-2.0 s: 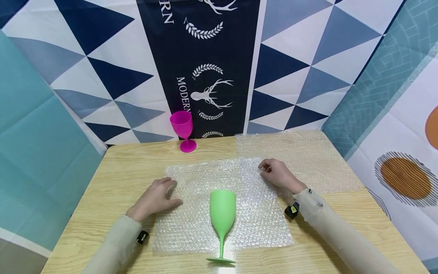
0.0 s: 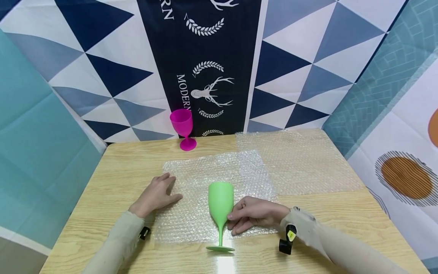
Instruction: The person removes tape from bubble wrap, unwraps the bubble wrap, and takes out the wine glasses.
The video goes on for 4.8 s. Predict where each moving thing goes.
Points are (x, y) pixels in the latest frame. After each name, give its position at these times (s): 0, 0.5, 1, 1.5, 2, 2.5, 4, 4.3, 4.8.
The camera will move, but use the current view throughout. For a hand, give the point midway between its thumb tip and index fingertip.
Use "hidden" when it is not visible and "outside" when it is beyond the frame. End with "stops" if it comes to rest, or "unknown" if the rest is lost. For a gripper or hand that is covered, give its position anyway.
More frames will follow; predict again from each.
green plastic wine glass: (221, 209) (210, 208) (205, 208) (209, 208) (210, 208) (208, 206) (225, 176) (229, 173) (232, 162)
right hand: (236, 222) (227, 216) (223, 221) (219, 227) (216, 232) (219, 230) (231, 194) (233, 188) (236, 176)

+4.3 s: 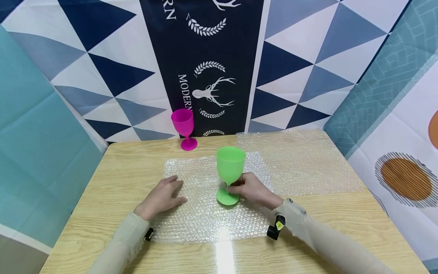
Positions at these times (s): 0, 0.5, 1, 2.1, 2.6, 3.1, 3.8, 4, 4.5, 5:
green plastic wine glass: (230, 173) (233, 163) (234, 157) (221, 141) (216, 135) (215, 133) (214, 132) (213, 132) (211, 131) (211, 128)
right hand: (234, 189) (237, 176) (239, 169) (228, 152) (223, 146) (222, 145) (221, 143) (220, 142) (219, 141) (219, 139)

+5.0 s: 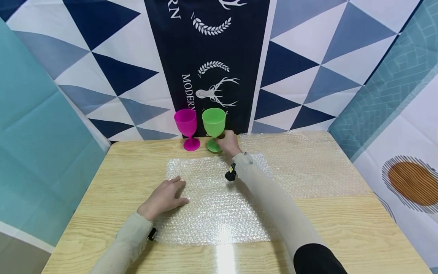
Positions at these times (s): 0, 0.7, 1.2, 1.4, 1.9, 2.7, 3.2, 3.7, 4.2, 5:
right hand: (222, 139) (222, 139) (220, 140) (219, 140) (220, 138) (220, 140) (225, 152) (237, 169) (258, 183) (287, 191)

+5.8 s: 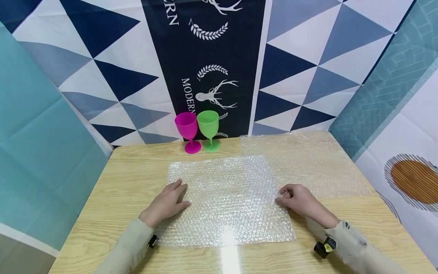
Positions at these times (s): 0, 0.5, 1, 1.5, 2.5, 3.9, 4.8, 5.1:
clear bubble wrap sheet: (223, 199) (223, 199) (226, 195) (226, 195) (227, 198) (250, 182) (266, 173) (271, 170)
left hand: (195, 194) (194, 193) (177, 196) (175, 212) (177, 218) (200, 206) (216, 199) (222, 196)
right hand: (284, 198) (284, 203) (287, 197) (286, 197) (291, 204) (314, 185) (329, 179) (334, 175)

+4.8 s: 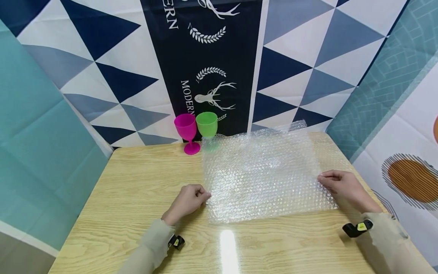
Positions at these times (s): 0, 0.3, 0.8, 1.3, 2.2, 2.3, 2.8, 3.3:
clear bubble wrap sheet: (264, 172) (269, 170) (278, 164) (287, 160) (297, 160) (298, 160) (298, 161) (297, 164)
left hand: (216, 198) (221, 195) (231, 190) (240, 183) (251, 178) stops
right hand: (326, 178) (330, 174) (339, 168) (347, 165) (355, 162) (356, 161) (358, 162) (358, 165)

